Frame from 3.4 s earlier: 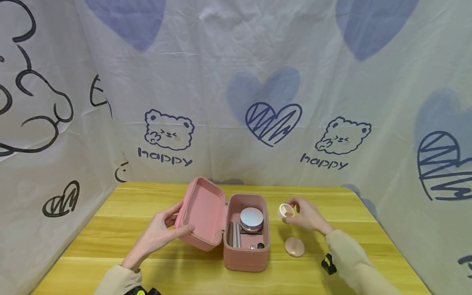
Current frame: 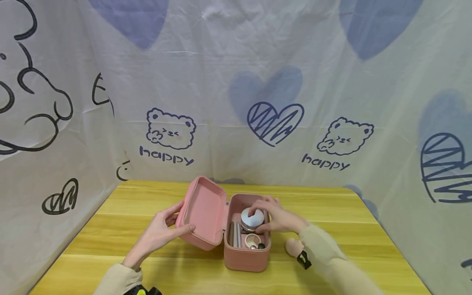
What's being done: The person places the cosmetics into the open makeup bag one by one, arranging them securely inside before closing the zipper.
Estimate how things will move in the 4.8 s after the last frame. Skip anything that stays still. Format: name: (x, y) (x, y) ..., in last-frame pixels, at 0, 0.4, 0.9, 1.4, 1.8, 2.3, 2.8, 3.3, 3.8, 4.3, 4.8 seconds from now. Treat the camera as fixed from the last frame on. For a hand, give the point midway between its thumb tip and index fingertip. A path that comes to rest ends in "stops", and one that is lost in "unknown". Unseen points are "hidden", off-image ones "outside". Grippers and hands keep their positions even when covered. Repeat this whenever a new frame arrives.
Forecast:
round peach powder puff: (294, 247) (294, 247) (294, 247) (294, 247) (294, 247) (295, 247) (294, 246) (295, 246) (295, 240) (289, 220) (274, 201)
right hand: (250, 220) (262, 208) (286, 211) (293, 227) (292, 235) (291, 239) (290, 242) (289, 244) (289, 238) (285, 218) (271, 201)

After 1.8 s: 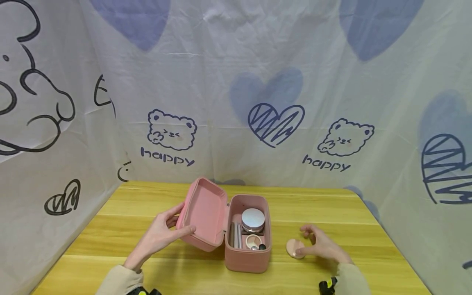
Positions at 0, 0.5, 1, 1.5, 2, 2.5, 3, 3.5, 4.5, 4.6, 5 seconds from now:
round peach powder puff: (295, 248) (295, 248) (295, 247) (296, 247) (295, 241) (290, 221) (275, 201) (255, 203) (253, 216) stops
right hand: (293, 237) (291, 240) (291, 243) (290, 245) (290, 239) (285, 219) (272, 202) (253, 202) (252, 215) stops

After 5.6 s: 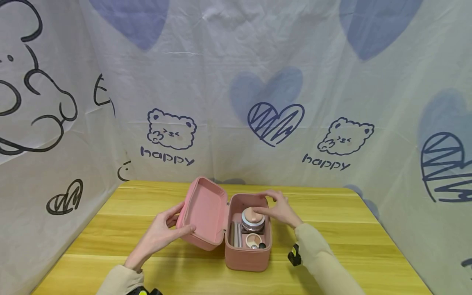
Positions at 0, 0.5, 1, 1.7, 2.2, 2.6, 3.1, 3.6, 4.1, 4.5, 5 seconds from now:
pink makeup case: (237, 229) (237, 229) (238, 228) (240, 227) (244, 226) (248, 227) stops
left hand: (191, 209) (191, 208) (190, 204) (198, 198) (215, 199) (231, 209) (228, 213) (229, 225) (232, 226) stops
right hand: (252, 200) (262, 195) (263, 199) (265, 201) (270, 200) (273, 199) (269, 203) (267, 218) (265, 224) (265, 222) (256, 224)

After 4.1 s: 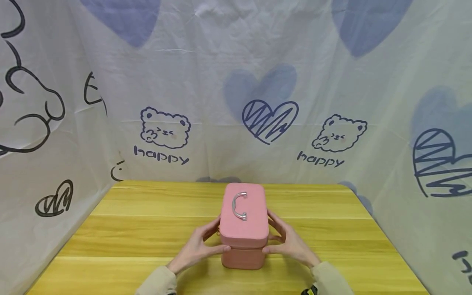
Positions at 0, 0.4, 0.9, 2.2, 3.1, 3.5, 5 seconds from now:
left hand: (227, 225) (228, 225) (229, 225) (219, 231) (224, 251) (234, 255) (230, 250)

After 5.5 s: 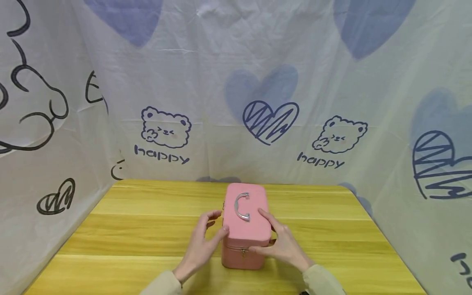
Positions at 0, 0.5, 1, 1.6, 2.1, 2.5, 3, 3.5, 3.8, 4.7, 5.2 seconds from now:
pink makeup case: (246, 226) (246, 226) (245, 227) (245, 226) (245, 226) (245, 226) (245, 226) (245, 226) (245, 226) (236, 222) (234, 220)
right hand: (251, 223) (251, 223) (256, 224) (245, 255) (242, 252) (244, 255) (247, 255) (260, 254) (269, 251) (243, 248) (235, 250)

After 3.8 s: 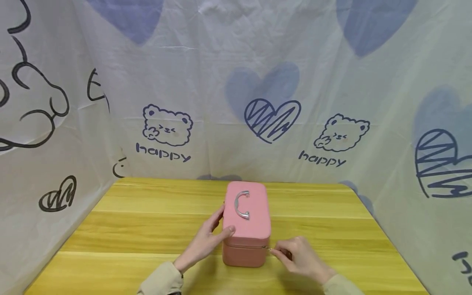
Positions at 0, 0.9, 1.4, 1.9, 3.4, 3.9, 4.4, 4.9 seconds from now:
pink makeup case: (246, 225) (238, 220) (236, 218) (236, 219) (245, 221) (246, 217) stops
left hand: (229, 210) (213, 204) (214, 207) (213, 208) (221, 209) (217, 203) stops
right hand: (270, 249) (245, 246) (236, 248) (240, 247) (258, 239) (248, 238) stops

